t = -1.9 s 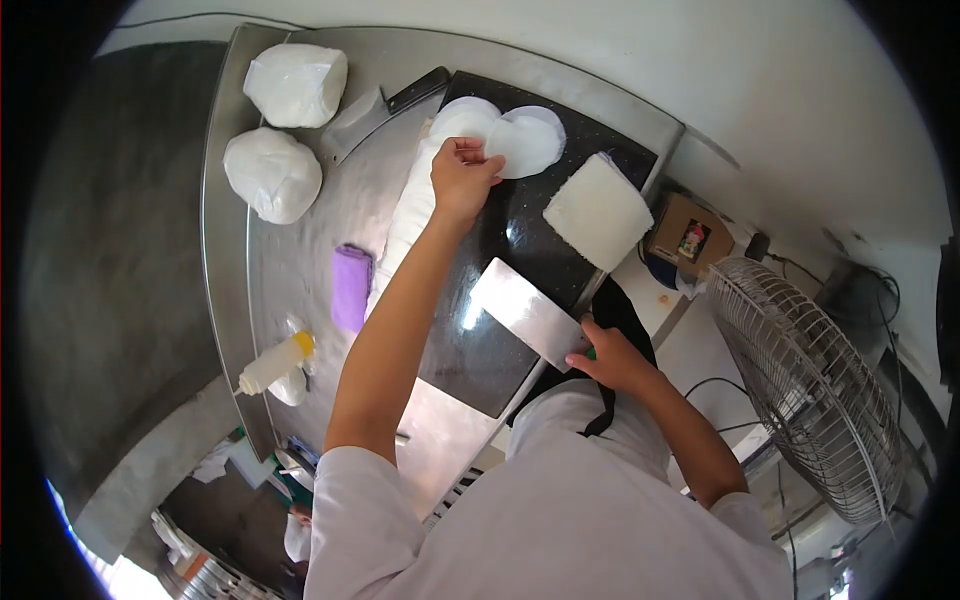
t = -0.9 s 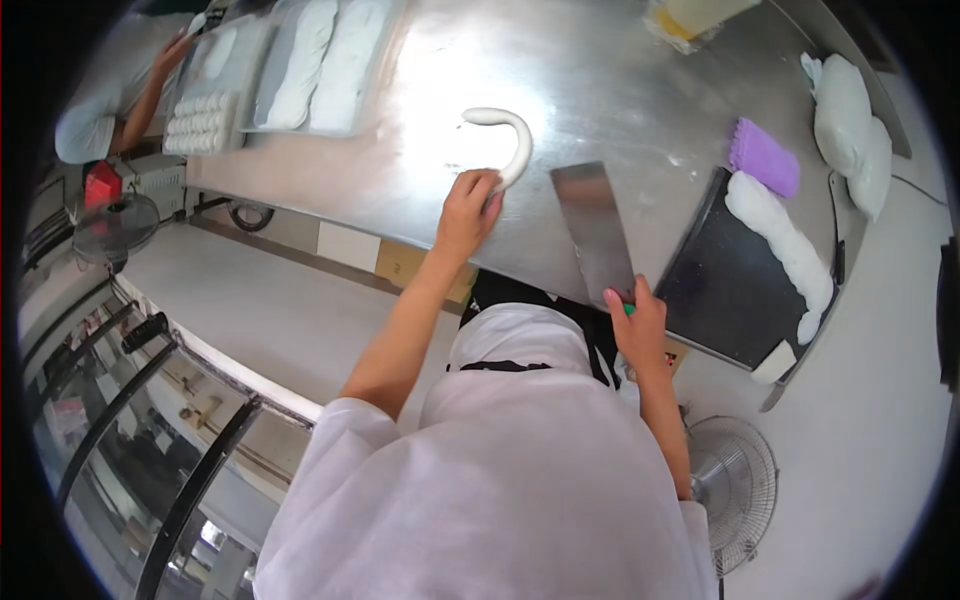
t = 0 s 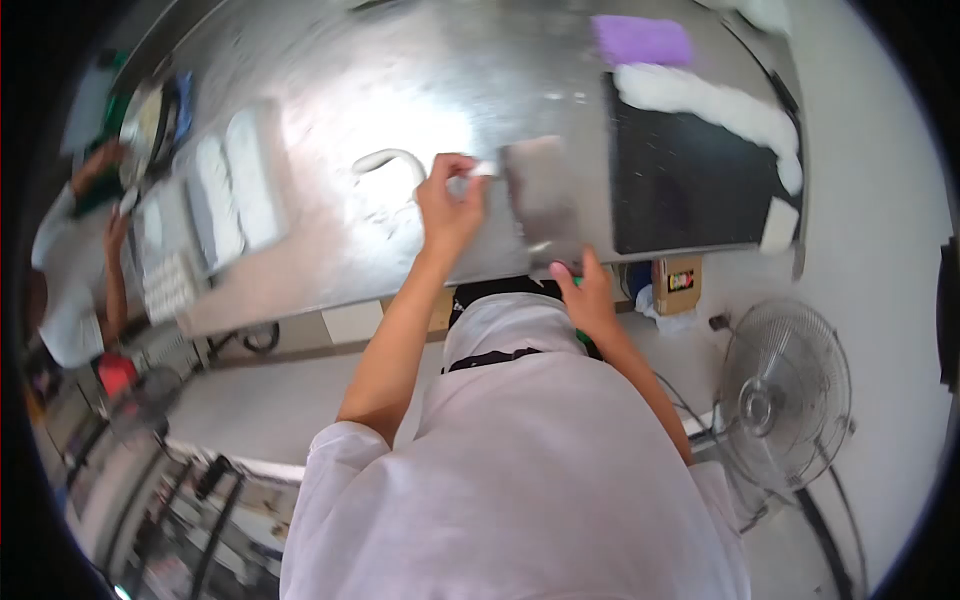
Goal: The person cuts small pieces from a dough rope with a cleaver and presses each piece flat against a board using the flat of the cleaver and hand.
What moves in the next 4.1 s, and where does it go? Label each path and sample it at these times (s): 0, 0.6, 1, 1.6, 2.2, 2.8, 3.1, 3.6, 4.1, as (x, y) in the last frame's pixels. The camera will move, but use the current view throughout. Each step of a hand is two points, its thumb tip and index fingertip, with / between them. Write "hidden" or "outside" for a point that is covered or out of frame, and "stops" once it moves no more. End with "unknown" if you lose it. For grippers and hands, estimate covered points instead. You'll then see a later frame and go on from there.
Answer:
green-handled cleaver: (545, 207) (746, 295) (766, 242) (741, 299) (671, 235) (675, 237) (713, 216) (710, 224) (703, 228)
small dough piece: (482, 169) (721, 240) stops
left hand: (489, 170)/(481, 162) (711, 230)/(719, 202) (719, 260)/(730, 205) (731, 246)/(739, 205) (712, 233)/(727, 183) (688, 259)/(728, 233) (712, 245)/(754, 224) (715, 246)/(754, 216) (713, 245)/(752, 209)
right hand: (557, 262)/(572, 253) (728, 317)/(725, 316) (760, 262)/(751, 263) (731, 305)/(713, 314) (655, 268)/(664, 263) (654, 259)/(684, 259) (685, 251)/(706, 251) (684, 263)/(710, 249) (686, 268)/(711, 248)

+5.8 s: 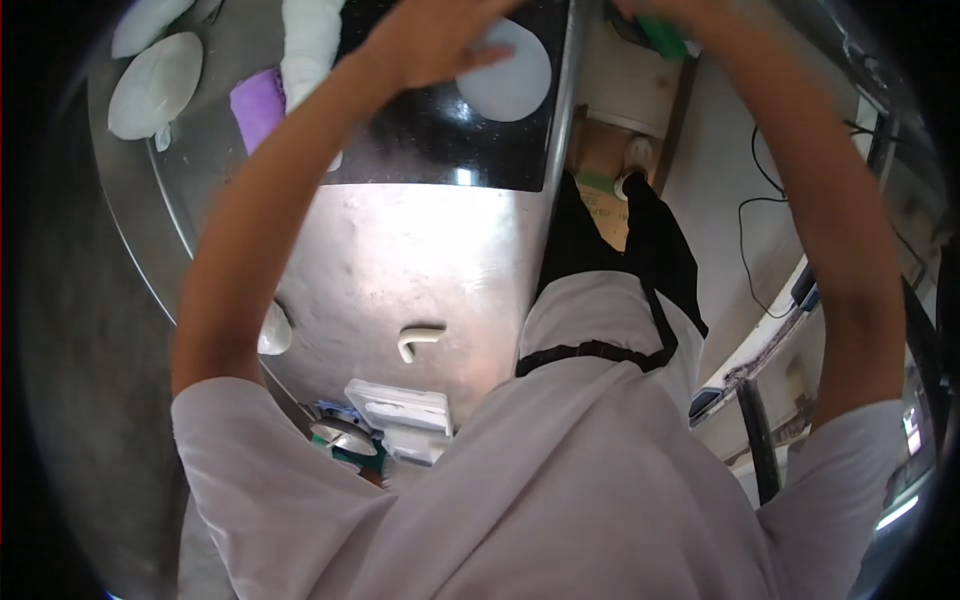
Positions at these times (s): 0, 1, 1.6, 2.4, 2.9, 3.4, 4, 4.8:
green-handled cleaver: hidden (550, 29) (527, 44) (454, 328) (561, 61) hidden outside (631, 102)
small dough piece: (504, 72) hidden outside outside outside outside outside hidden
small dough piece: hidden hidden hidden (452, 353) (495, 135) hidden hidden (508, 82)

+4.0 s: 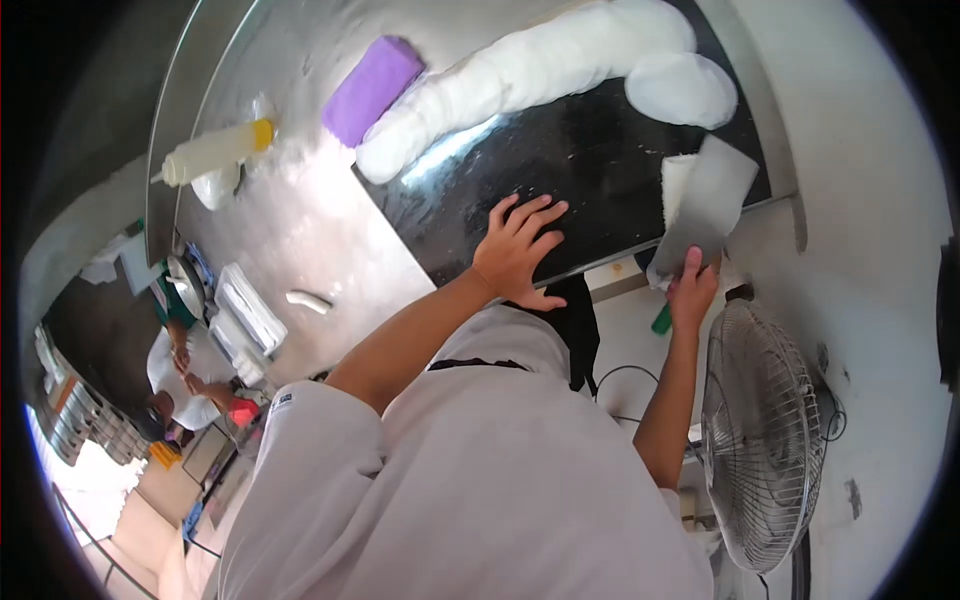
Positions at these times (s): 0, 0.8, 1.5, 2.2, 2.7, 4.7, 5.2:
green-handled cleaver: (703, 213) (545, 327) (538, 238) (512, 276) (535, 269) (541, 251) (562, 236)
left hand: (561, 293)/(556, 234) (545, 247)/(532, 178) (574, 248)/(611, 199) (540, 298)/(591, 261) (575, 286)/(613, 229) (565, 271)/(630, 239) (514, 255)/(553, 279)
right hand: (703, 252)/(694, 266) (518, 358)/(538, 355) (524, 288)/(572, 268) (494, 315)/(543, 293) (535, 310)/(574, 282) (522, 292)/(569, 274) (538, 282)/(575, 263)

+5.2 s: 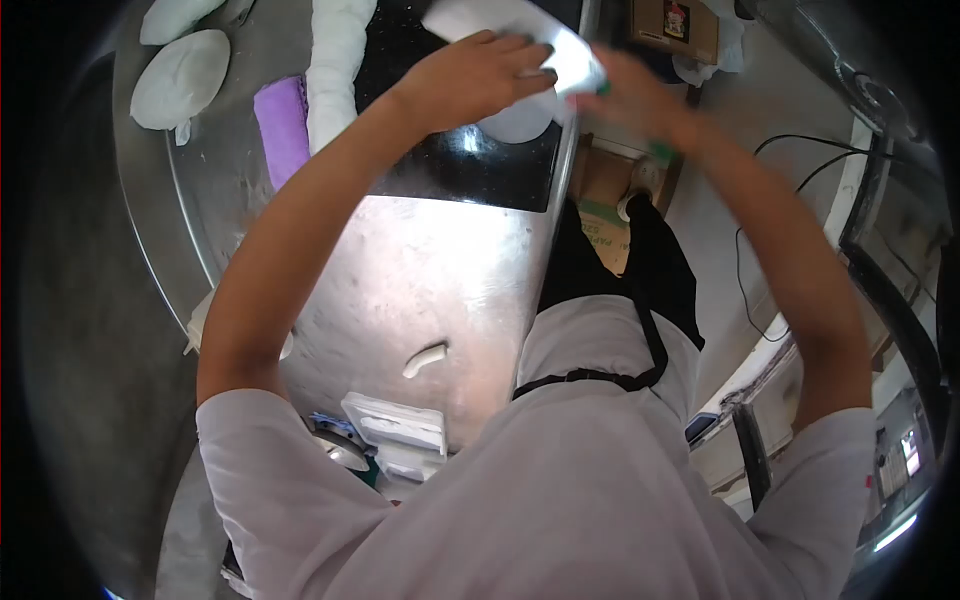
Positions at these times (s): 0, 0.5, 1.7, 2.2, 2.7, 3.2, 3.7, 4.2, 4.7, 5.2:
green-handled cleaver: (525, 37) (548, 187) (516, 88) (443, 355) (445, 348) (668, 50) hidden outside (698, 95) (526, 120)
small dough piece: (516, 109) (510, 107) outside stops
small dough piece: hidden hidden hidden hidden (439, 383) (525, 114) (523, 110) (522, 106) stops
left hand: (509, 90)/(559, 63) (484, 91)/(488, 77) (409, 338)/(392, 357) (465, 370)/(447, 377) (441, 375)/(435, 381) (519, 114)/(514, 99) (560, 32)/outside (586, 46)/(500, 14) outside (572, 99)/(509, 31)
right hand: (564, 94)/(570, 50) (596, 237)/(608, 202) (586, 113)/(574, 89) (469, 345)/(456, 334) (474, 339)/(459, 327) (691, 138)/(697, 109) outside outside (702, 135)/(709, 164) (571, 148)/(575, 103)

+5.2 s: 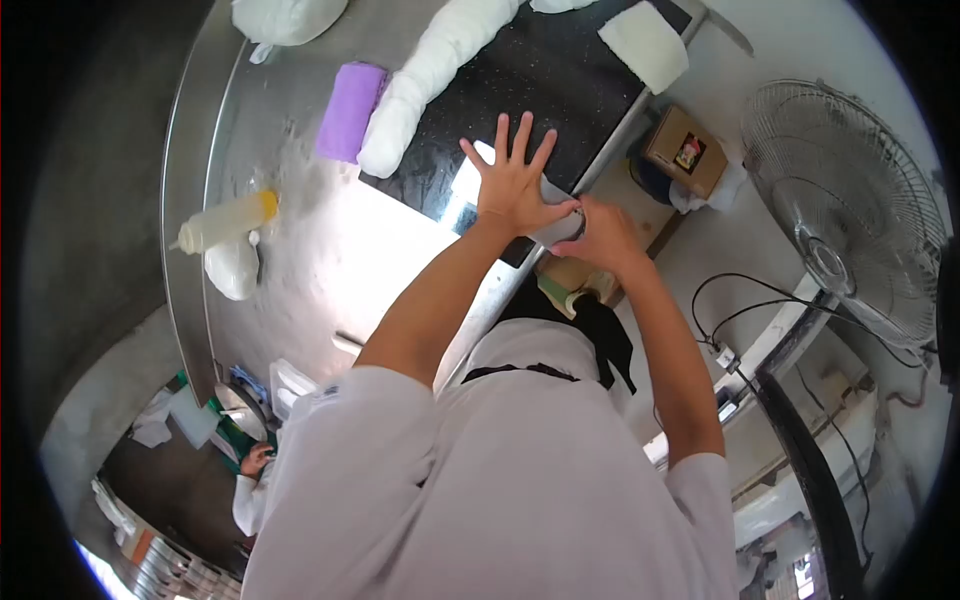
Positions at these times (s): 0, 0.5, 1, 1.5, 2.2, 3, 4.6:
green-handled cleaver: (533, 199) (535, 183) (540, 192) (547, 175) (541, 137) (559, 131) (571, 157)
small dough piece: (535, 186) (535, 186) (535, 186) (535, 186) (535, 186) (535, 186) outside
left hand: (573, 197)/(553, 128) (575, 199)/(584, 123) (577, 207)/(594, 128) (595, 196)/(606, 116) (594, 137)/(571, 53) (600, 139)/(597, 56) outside
right hand: (555, 233)/(573, 200) (545, 247)/(579, 199) (548, 247)/(582, 206) (562, 232)/(596, 185) (582, 187)/(600, 134) (579, 189)/(605, 141) (614, 201)/(621, 188)

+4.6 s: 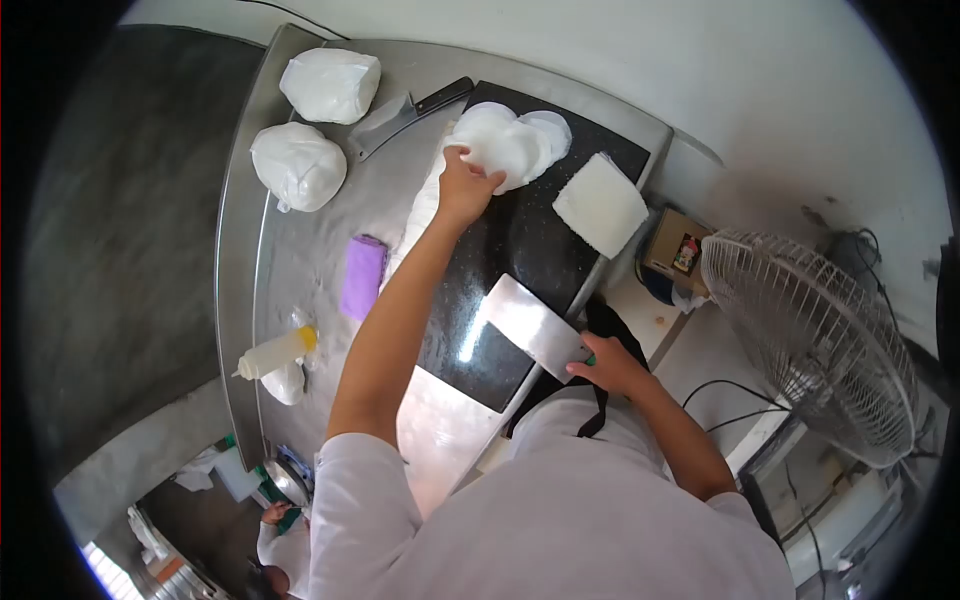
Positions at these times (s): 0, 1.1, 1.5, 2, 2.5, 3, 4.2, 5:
green-handled cleaver: (535, 327) (526, 325) (518, 348) (517, 342) (520, 340) (524, 339) (602, 279) (593, 267)
small dough piece: (504, 156) (500, 176) (500, 176) (500, 176) (500, 176) (500, 176) (527, 153) (521, 157)
right hand: (569, 366)/(581, 347) (569, 347)/(570, 317) (561, 366)/(564, 337) (560, 363)/(563, 334) unknown

